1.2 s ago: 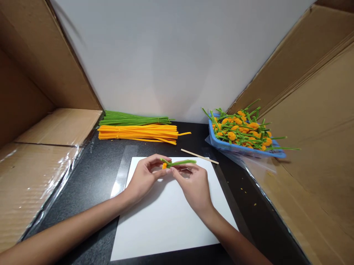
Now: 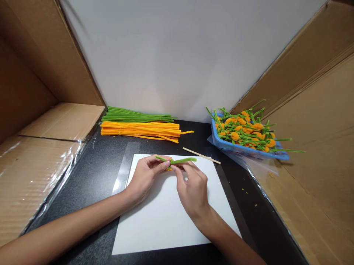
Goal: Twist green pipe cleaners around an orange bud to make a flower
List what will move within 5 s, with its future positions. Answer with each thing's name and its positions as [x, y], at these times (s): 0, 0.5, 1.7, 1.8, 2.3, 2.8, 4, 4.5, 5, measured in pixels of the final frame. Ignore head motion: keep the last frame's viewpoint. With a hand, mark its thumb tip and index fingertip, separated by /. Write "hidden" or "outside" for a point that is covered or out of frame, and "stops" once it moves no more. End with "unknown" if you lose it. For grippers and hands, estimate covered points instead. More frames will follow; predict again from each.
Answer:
left hand: [172, 163]/[170, 162] [174, 167]/[171, 163] [171, 172]/[169, 170] [171, 171]/[169, 170] [173, 165]/[167, 162] [174, 163]/[171, 161] [172, 162]/[170, 159] [171, 161]/[172, 158] [172, 159]/[177, 158]

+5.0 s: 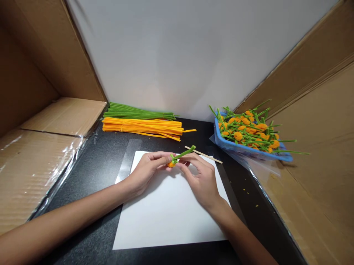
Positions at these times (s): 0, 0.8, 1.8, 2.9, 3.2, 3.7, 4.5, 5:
orange pipe cleaner flower with green stem: [178, 158] [177, 165] [175, 158] [180, 164] [176, 181] [181, 162] [177, 171] [180, 162]
left hand: [174, 157]/[178, 156] [175, 166]/[178, 164] [173, 161]/[172, 155] [178, 172]/[177, 173] [170, 186]/[170, 190] [177, 166]/[174, 162] [174, 171]/[172, 177] [177, 166]/[181, 169]
right hand: [179, 163]/[176, 161] [185, 166]/[172, 164] [177, 163]/[173, 162] [175, 165]/[174, 167] [170, 184]/[171, 186] [179, 161]/[178, 166] [175, 169]/[171, 174] [180, 160]/[178, 160]

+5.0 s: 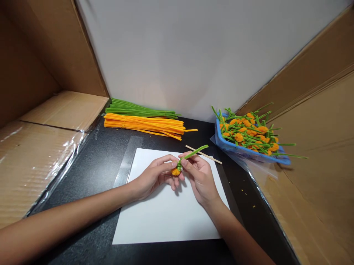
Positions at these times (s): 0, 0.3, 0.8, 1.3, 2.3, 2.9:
left hand: [180, 164]/[183, 168] [175, 157]/[181, 166] [173, 155]/[174, 152] [174, 158]/[168, 157] [173, 155]/[165, 151] [171, 153]/[168, 150]
right hand: [182, 159]/[181, 159] [181, 160]/[179, 156] [177, 160]/[177, 161] [177, 161]/[178, 165] [180, 160]/[177, 156] [318, 122]/[315, 122]

